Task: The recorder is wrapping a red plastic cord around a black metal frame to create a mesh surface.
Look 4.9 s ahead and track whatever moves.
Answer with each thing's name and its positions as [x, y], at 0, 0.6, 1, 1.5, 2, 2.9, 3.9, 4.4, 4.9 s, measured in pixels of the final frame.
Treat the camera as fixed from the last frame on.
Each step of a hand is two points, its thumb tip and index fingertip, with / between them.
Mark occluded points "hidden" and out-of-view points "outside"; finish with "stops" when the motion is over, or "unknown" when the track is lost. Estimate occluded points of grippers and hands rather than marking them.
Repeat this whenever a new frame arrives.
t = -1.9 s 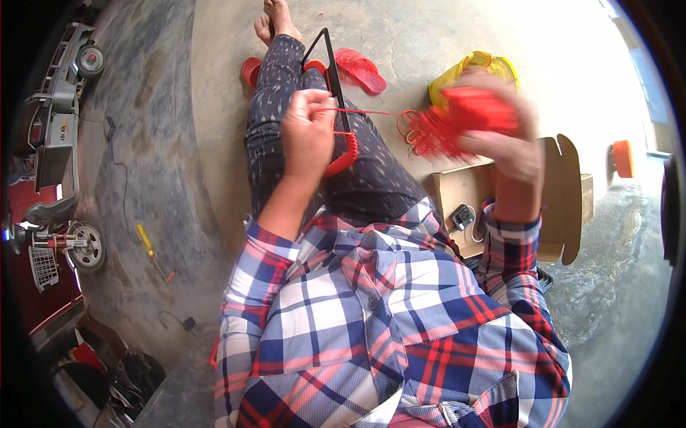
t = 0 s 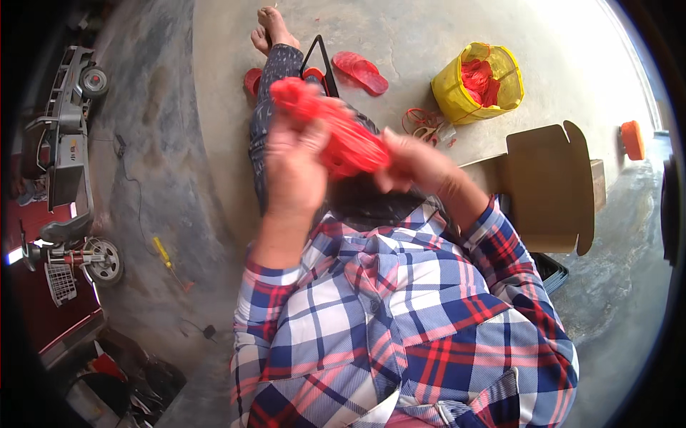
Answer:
bundle of red plastic cord: [332, 128] [347, 127] [527, 128] [398, 159] [431, 156] [451, 88] [506, 148] [292, 115] [367, 121]
black metal frame partly wrapped in red cord: [328, 75] [328, 75] [340, 105] [339, 111] [327, 92] [327, 92] [334, 111] [326, 116] [326, 111]
left hand: [338, 127]/[324, 92] [335, 136]/[331, 119] [344, 133]/[338, 109] [343, 145]/[339, 116] [371, 134]/[360, 112] [321, 113]/[329, 123] [325, 126]/[332, 133] [284, 115]/[289, 92] [319, 125]/[315, 112]
right hand: [394, 122]/[368, 145] [362, 132]/[359, 112] [515, 102]/[495, 85] [377, 150]/[373, 151] [452, 175]/[406, 146] [472, 62]/[435, 54] [520, 130]/[498, 122] [380, 106]/[367, 110] [393, 121]/[396, 110]

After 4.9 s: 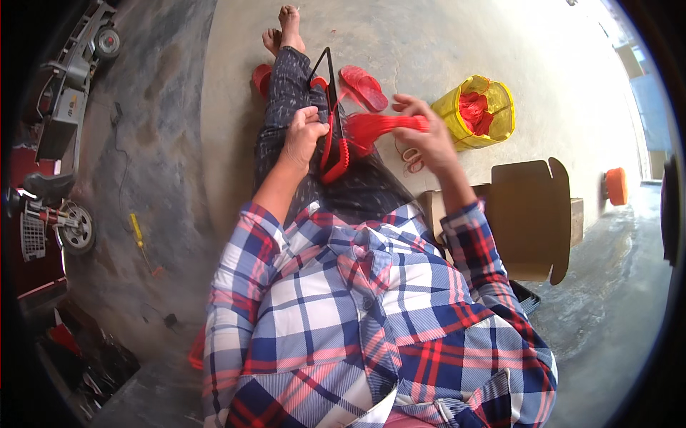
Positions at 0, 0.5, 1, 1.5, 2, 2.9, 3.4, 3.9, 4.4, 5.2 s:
bundle of red plastic cord: [373, 127] [494, 161] [402, 198] [378, 151] [361, 131] [519, 180] [359, 136] [344, 137] [442, 165] [388, 152]
black metal frame partly wrapped in red cord: [336, 112] [351, 117] [352, 117] [344, 105] [344, 105] [340, 115] [341, 89] [341, 89] [343, 114] [341, 108]
left hand: [325, 125]/[323, 112] [350, 155]/[349, 128] [347, 149]/[350, 126] [318, 126]/[323, 132] [335, 117]/[342, 120] [338, 139]/[347, 139] [350, 124]/[366, 112] [330, 141]/[328, 132] [341, 143]/[348, 131] [325, 130]/[320, 145]
right hand: [397, 131]/[401, 122] [489, 133]/[484, 113] [387, 191]/[384, 179] [390, 160]/[382, 143] [368, 150]/[368, 125] [529, 171]/[518, 162] [389, 158]/[363, 170] [353, 156]/[354, 144] [511, 154]/[477, 141] [393, 157]/[378, 142]

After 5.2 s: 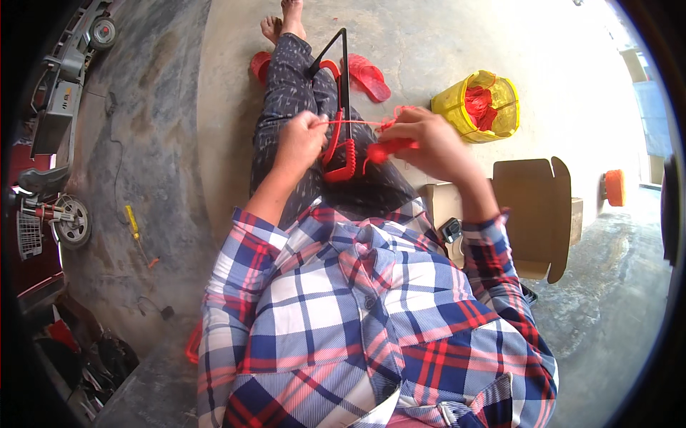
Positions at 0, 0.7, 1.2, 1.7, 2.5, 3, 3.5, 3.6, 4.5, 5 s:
bundle of red plastic cord: [394, 146] [364, 118] [529, 221] [420, 150] [360, 127] [521, 157] [464, 156] [450, 176] [330, 126] [625, 170]
left hand: [328, 121]/[323, 135] [329, 109]/[322, 110] [342, 131]/[351, 128] [417, 181]/[415, 150] [338, 131]/[337, 119] [343, 138]/[352, 121] [347, 135]/[352, 121] [346, 134]/[350, 120] [307, 103]/[305, 111] [341, 115]/[347, 123]
right hand: [399, 150]/[385, 135] [363, 125]/[363, 111] [574, 177]/[543, 170] [436, 137]/[416, 116] [380, 126]/[385, 115] [532, 125]/[522, 108] [469, 141]/[452, 146] [442, 179]/[428, 177] [357, 134]/[359, 105] [631, 174]/[626, 158]

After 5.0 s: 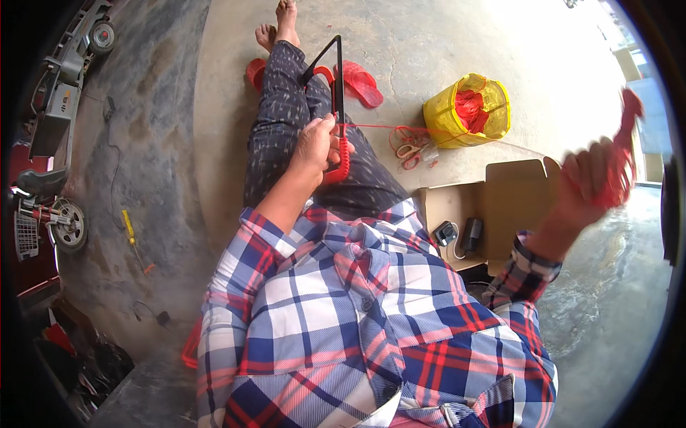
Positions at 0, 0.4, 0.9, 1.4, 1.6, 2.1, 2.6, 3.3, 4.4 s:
bundle of red plastic cord: [615, 160] [597, 199] [399, 176] [322, 146] [323, 147] [425, 119] [513, 147] [400, 175] [345, 123]
left hand: [333, 121]/[339, 128] [326, 131]/[331, 131] [387, 169]/[392, 155] [298, 143]/[304, 136] [297, 145]/[301, 137] [330, 135]/[336, 121] [335, 144]/[343, 126] [338, 138]/[345, 128] [322, 105]/[326, 116]
right hand: [622, 164]/[615, 148] [597, 218]/[591, 185] [418, 172]/[400, 163] [353, 141]/[349, 130] [346, 160]/[343, 138] [463, 117]/[460, 108] [555, 122]/[540, 106] [389, 164]/[389, 172] [352, 139]/[353, 101]

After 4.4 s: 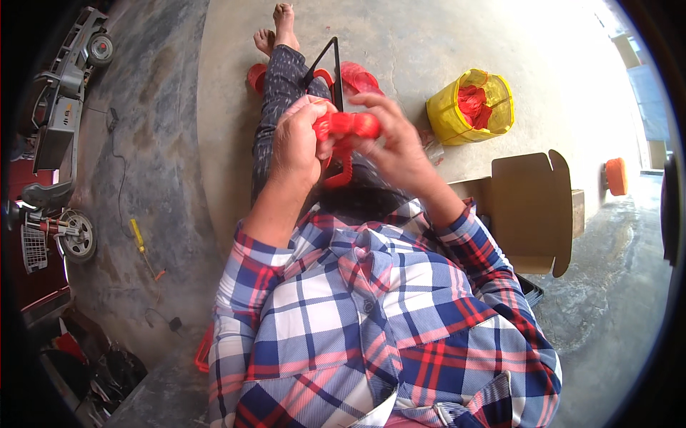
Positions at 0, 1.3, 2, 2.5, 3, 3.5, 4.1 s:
bundle of red plastic cord: [345, 126] [293, 139] [347, 129] [506, 231] [437, 143] [321, 135] [542, 164]
left hand: [322, 109]/[327, 120] [315, 135]/[317, 131] [331, 135]/[327, 119] [339, 133]/[343, 124] [331, 104]/[326, 106] [300, 111]/[305, 119] [330, 113]/[335, 115]
right hand: [353, 142]/[353, 104] [358, 137]/[358, 133] [370, 123]/[366, 112] [550, 225]/[513, 211] [439, 164]/[427, 116] [342, 144]/[345, 123] [582, 126]/[569, 110]

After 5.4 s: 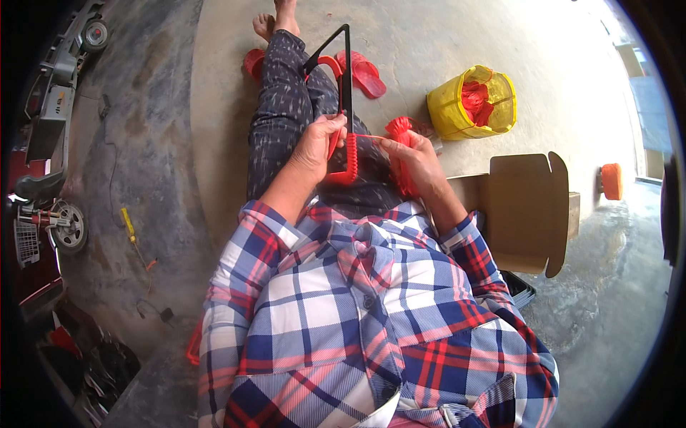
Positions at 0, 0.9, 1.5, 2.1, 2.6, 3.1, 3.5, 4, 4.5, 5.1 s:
bundle of red plastic cord: [402, 155] [392, 151] [388, 154] [385, 154] [404, 150] [392, 163] [404, 163] [379, 134] [327, 129] [519, 167]
black metal frame partly wrapped in red cord: [347, 103] [357, 88] [365, 96] [364, 93] [361, 91] [355, 99] [354, 98] [371, 57] [371, 57] [352, 88]
left hand: [341, 116]/[345, 118] [344, 98]/[343, 96] [362, 168]/[357, 155] [355, 164]/[354, 151] [352, 117]/[359, 117] [344, 131]/[348, 132] [343, 133]/[346, 133] [384, 136]/[386, 108] [313, 128]/[318, 121] [337, 126]/[338, 102]
right hand: [384, 142]/[386, 146] [368, 142]/[372, 149] [366, 151]/[371, 151] [365, 157]/[367, 149] [389, 123]/[380, 129] [374, 152]/[378, 158] [387, 151]/[391, 158] [407, 129]/[367, 121] [346, 144]/[344, 122] [545, 153]/[534, 133]

